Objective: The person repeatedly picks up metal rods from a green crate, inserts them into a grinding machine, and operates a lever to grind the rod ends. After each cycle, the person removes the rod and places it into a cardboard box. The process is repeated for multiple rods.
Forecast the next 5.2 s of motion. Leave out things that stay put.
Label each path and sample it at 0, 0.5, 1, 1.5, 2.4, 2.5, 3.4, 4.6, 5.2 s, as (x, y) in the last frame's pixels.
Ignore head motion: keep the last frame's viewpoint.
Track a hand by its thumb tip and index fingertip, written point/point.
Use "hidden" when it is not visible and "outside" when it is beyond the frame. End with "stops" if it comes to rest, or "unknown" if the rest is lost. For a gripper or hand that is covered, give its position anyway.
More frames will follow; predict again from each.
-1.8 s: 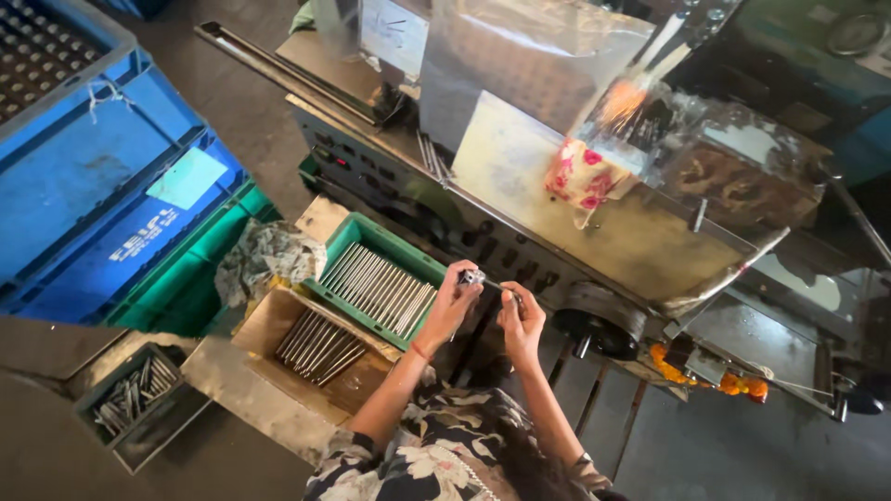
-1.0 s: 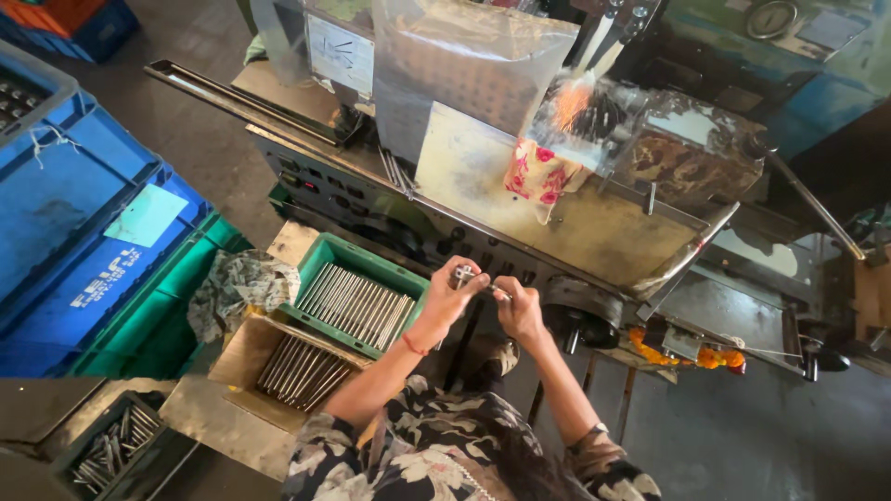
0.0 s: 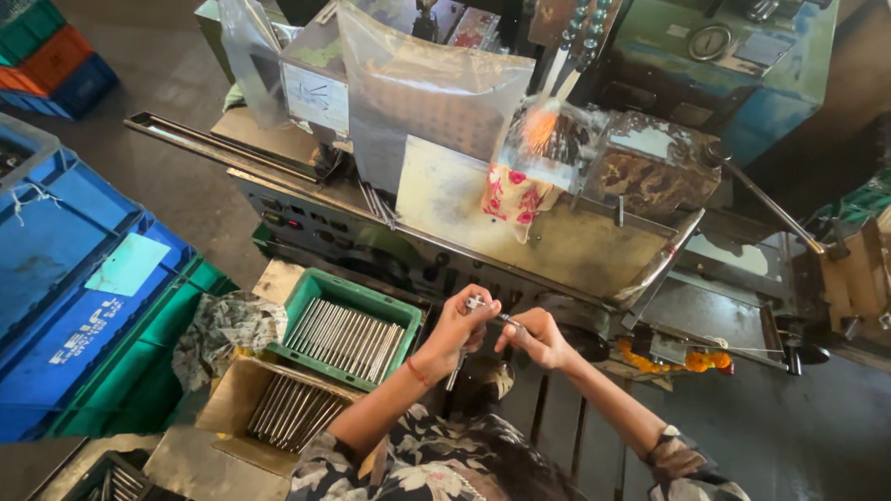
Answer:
steel rod: (458, 362) (450, 369) (367, 379) (396, 347) (558, 151) (565, 138) (559, 133) (577, 94) (554, 100)
steel rod: hidden hidden hidden hidden hidden hidden hidden (569, 98) (548, 105)
metal clamp ring: (475, 303) (467, 312) (351, 354) (381, 316) hidden hidden hidden (559, 79) (534, 93)
metal clamp ring: hidden hidden hidden hidden hidden hidden hidden (549, 82) (526, 97)
small metal key wrench: (508, 320) (494, 333) (515, 370) (539, 332) hidden hidden hidden hidden hidden
long metal machine lever: (774, 206) (774, 206) (774, 206) (774, 206) (773, 172) (772, 175) (765, 185) (766, 180) (767, 178)
left hand: (495, 306)/(486, 307) (481, 315)/(477, 316) (344, 341)/(348, 364) (375, 303)/(377, 325) (573, 114)/(565, 121) (572, 98)/(562, 106) (558, 91)/(552, 94) (577, 79)/(561, 72) (553, 80)/(530, 82)
right hand: (511, 328)/(505, 348) (491, 343)/(498, 358) (507, 364)/(502, 380) (533, 323)/(527, 342) (794, 192)/(798, 203) (799, 197)/(812, 212) (807, 211)/(799, 238) (816, 209)/(808, 235) (815, 208)/(807, 232)

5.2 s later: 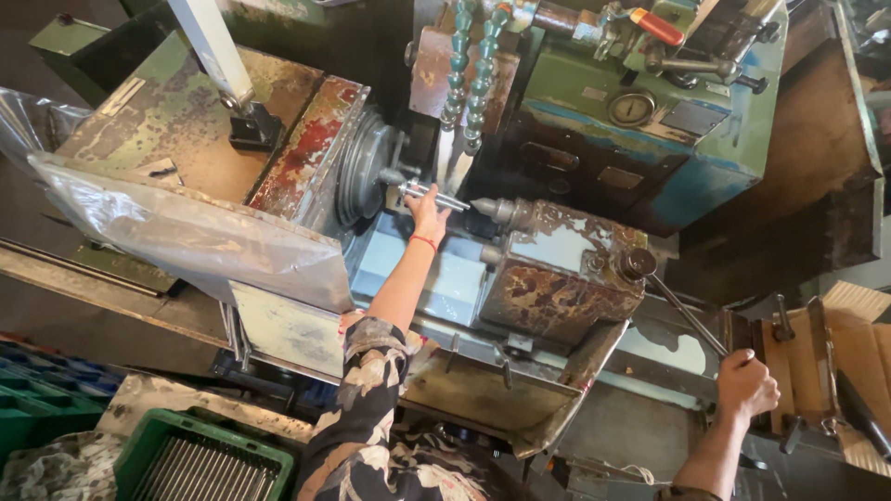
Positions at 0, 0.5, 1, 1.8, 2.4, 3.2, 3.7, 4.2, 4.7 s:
steel rod: (440, 196) (440, 195) (441, 195) (419, 211) hidden hidden hidden hidden hidden
steel rod: (434, 200) (433, 200) (431, 199) (363, 297) (240, 484) outside outside outside outside
metal clamp ring: (415, 186) (414, 187) (412, 185) (386, 201) hidden hidden hidden hidden hidden
metal clamp ring: (406, 191) (405, 194) (403, 194) (346, 315) (203, 479) outside (183, 475) outside outside
small metal key wrench: hidden hidden hidden hidden (234, 481) outside (226, 484) outside outside
long metal machine lever: (692, 319) (689, 328) (697, 333) (687, 347) stops
left hand: (436, 173)/(413, 169) (435, 172)/(411, 168) (435, 172)/(414, 171) (374, 313)/(367, 326) (225, 452)/(224, 480) outside outside outside outside
right hand: (752, 341)/(743, 364) (738, 357)/(733, 378) (722, 378)/(751, 381) (608, 480)/(602, 481) (244, 478)/(243, 484) outside (224, 487)/(227, 479) outside outside

